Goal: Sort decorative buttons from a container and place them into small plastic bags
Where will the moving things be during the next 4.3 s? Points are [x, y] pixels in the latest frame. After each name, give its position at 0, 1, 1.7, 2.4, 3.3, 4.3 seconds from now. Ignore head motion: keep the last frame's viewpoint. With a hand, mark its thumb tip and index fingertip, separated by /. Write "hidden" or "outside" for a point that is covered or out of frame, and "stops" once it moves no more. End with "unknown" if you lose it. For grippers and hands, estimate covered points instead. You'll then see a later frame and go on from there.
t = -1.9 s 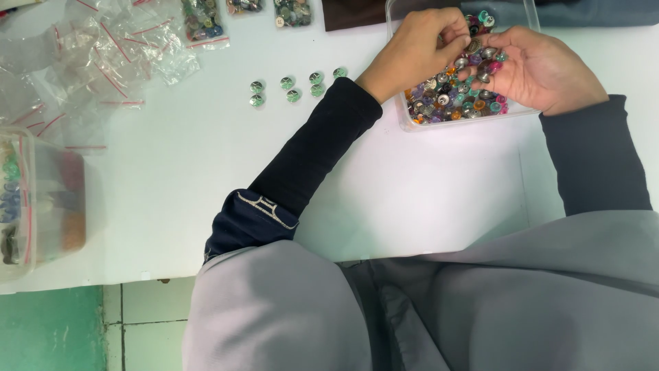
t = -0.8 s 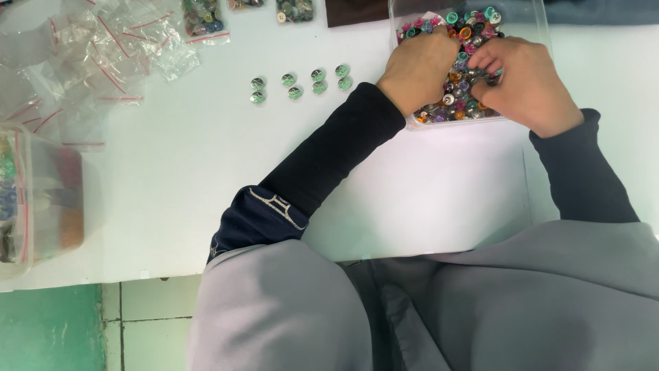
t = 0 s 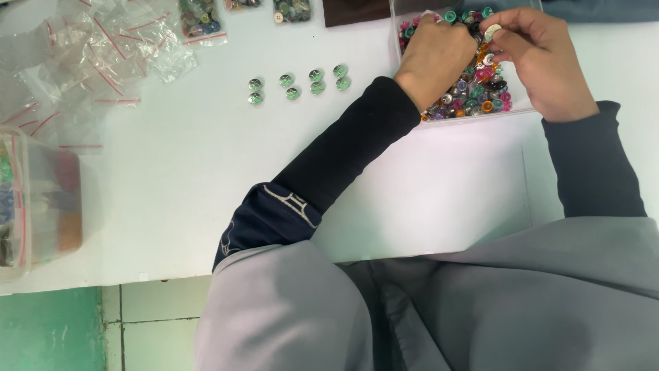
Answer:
round silver button: hidden [472, 44] [394, 6] [231, 93] [226, 102] [226, 102]
round silver button: [492, 32] [495, 32] [494, 33] [280, 74] [238, 89] [238, 89]
left hand: [445, 47]/[450, 64] [461, 42]/[442, 48] [390, 4]/[376, 24] [228, 93]/[236, 85] [201, 80]/[205, 67] unknown
right hand: [497, 34]/[480, 26] [498, 33]/[484, 29] [493, 34]/[491, 30] [281, 75]/[281, 70] [225, 64]/[221, 66] [186, 11]/[185, 23]

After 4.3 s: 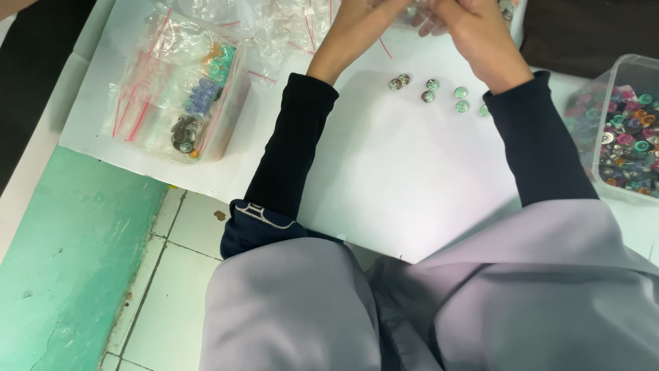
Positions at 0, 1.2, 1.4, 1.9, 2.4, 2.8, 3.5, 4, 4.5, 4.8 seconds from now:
small clear zip bag: [417, 14] [510, 53] [505, 59] [518, 77] [503, 66] [491, 74] [396, 42] [381, 48] [428, 96] [430, 101]
right hand: [431, 2]/[426, 12] [526, 77]/[553, 32] [526, 81]/[553, 36] [551, 55]/[574, 20] [536, 69]/[543, 38] [510, 84]/[514, 64] [445, 100]/[439, 80] [420, 113]/[396, 108] [477, 76]/[468, 66] [464, 75]/[456, 68]

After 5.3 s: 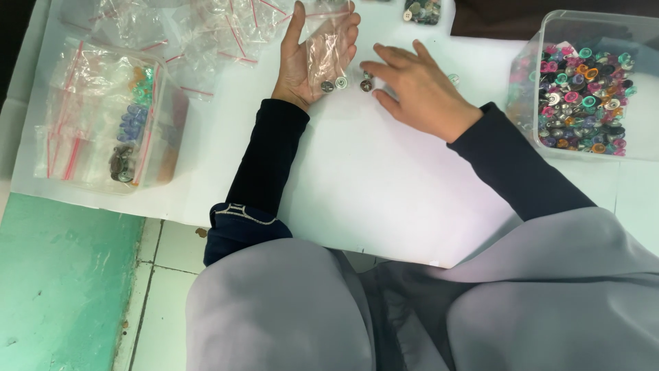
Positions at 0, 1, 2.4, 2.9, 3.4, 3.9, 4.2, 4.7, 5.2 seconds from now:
small clear zip bag: [327, 54] [378, 80] [391, 86] [378, 65] [401, 91] [390, 72] [392, 75] [401, 102] [404, 89]
round silver button: [368, 74] [400, 39] hidden hidden hidden hidden hidden hidden hidden
round silver button: [454, 90] [454, 90] [454, 90] [444, 63] [435, 34] hidden hidden hidden hidden
round silver button: [453, 79] [453, 79] [453, 79] [453, 79] [453, 79] [453, 79] [443, 73] [422, 61] hidden
left hand: [298, 5]/[352, 12] [375, 32]/[411, 52] [391, 42]/[422, 59] [366, 15]/[403, 22] [403, 52]/[432, 61] [387, 23]/[419, 30] [391, 26]/[421, 33] [417, 67]/[434, 77] [411, 42]/[438, 63]
right hand: [379, 90]/[366, 67] [409, 43]/[394, 25] [407, 41]/[406, 47] [429, 96]/[410, 90] [434, 49]/[432, 28] [453, 86]/[453, 57] [453, 90]/[441, 85] [422, 70]/[413, 62] [426, 53]/[418, 56]

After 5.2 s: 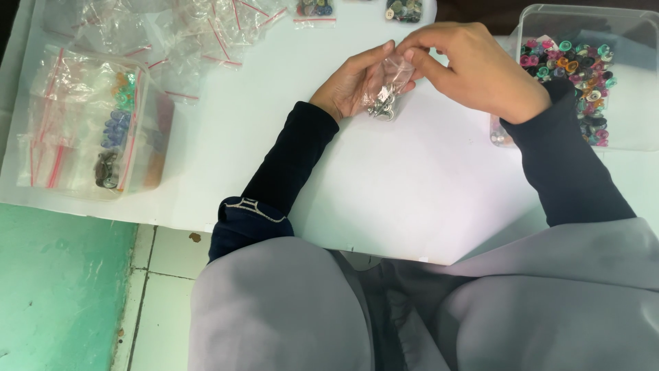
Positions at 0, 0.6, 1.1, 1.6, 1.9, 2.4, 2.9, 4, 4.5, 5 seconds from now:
small clear zip bag: [388, 88] [408, 67] [421, 80] [420, 85] [421, 86] [422, 89] [418, 89] [429, 43] [420, 44] [427, 48]
left hand: [394, 41]/[421, 61] [399, 16]/[442, 25] [425, 54]/[420, 60] [419, 55]/[399, 65] [420, 58]/[405, 66] [424, 58]/[412, 69] [418, 50]/[410, 65] [412, 62]/[417, 51] [414, 57]/[415, 58] [420, 58]/[416, 62]
right hand: [407, 51]/[400, 55] [422, 51]/[419, 55] [443, 56]/[441, 59] [445, 60]/[440, 70] [447, 60]/[444, 73] [431, 58]/[431, 63] [433, 56]/[433, 68] [440, 57]/[436, 58] [429, 62]/[428, 65] [426, 61]/[424, 69]

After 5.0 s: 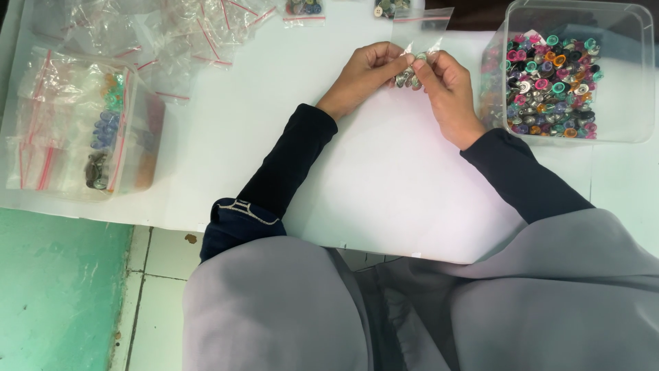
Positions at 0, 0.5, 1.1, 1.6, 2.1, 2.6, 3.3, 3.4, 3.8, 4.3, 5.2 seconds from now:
small clear zip bag: [418, 49] [422, 50] [427, 49] [421, 54] [418, 52] [410, 66] [418, 51] [412, 48] [418, 50] [407, 55] [399, 62]
left hand: [411, 60]/[408, 63] [412, 83]/[409, 77] [409, 60]/[413, 66] [409, 69]/[395, 75] [411, 62]/[400, 68] [411, 65]/[411, 68] [408, 78]/[411, 63] [406, 75]/[409, 58] [410, 81]/[402, 63] [404, 84]/[405, 63] [407, 73]/[411, 58]
right hand: [418, 62]/[416, 70] [425, 57]/[421, 68] [425, 59]/[428, 56] [425, 61]/[421, 61] [426, 58]/[425, 63] [419, 65]/[416, 73] [428, 60]/[425, 59] [422, 68]/[421, 56] [416, 72]/[419, 62] [424, 62]/[419, 63] [419, 64]/[414, 62]

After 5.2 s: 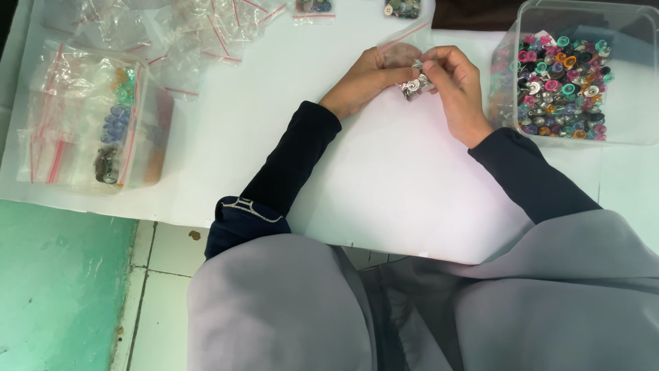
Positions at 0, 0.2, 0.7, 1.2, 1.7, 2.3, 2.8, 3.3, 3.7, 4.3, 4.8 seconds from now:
small clear zip bag: [410, 62] [394, 65] [247, 38] [83, 82] [94, 102] [108, 99] [103, 112] stops
left hand: [417, 73]/[421, 58] [400, 64]/[403, 58] [245, 21]/[254, 31] [77, 66]/[69, 73] [70, 104]/[46, 103] [69, 88]/[71, 88] [236, 60]/[222, 43] [316, 72]/[323, 69] [395, 83]/[406, 71] [532, 126]/[552, 68] [512, 115]/[526, 85]
right hand: [429, 64]/[424, 62] [410, 62]/[407, 62] [270, 18]/outside [103, 80]/[95, 68] [112, 83]/[101, 95] [132, 89]/[112, 109] [239, 63]/[222, 66] [337, 99]/[330, 79] [426, 123]/[444, 106] [556, 136]/[569, 58] [556, 120]/[558, 79]

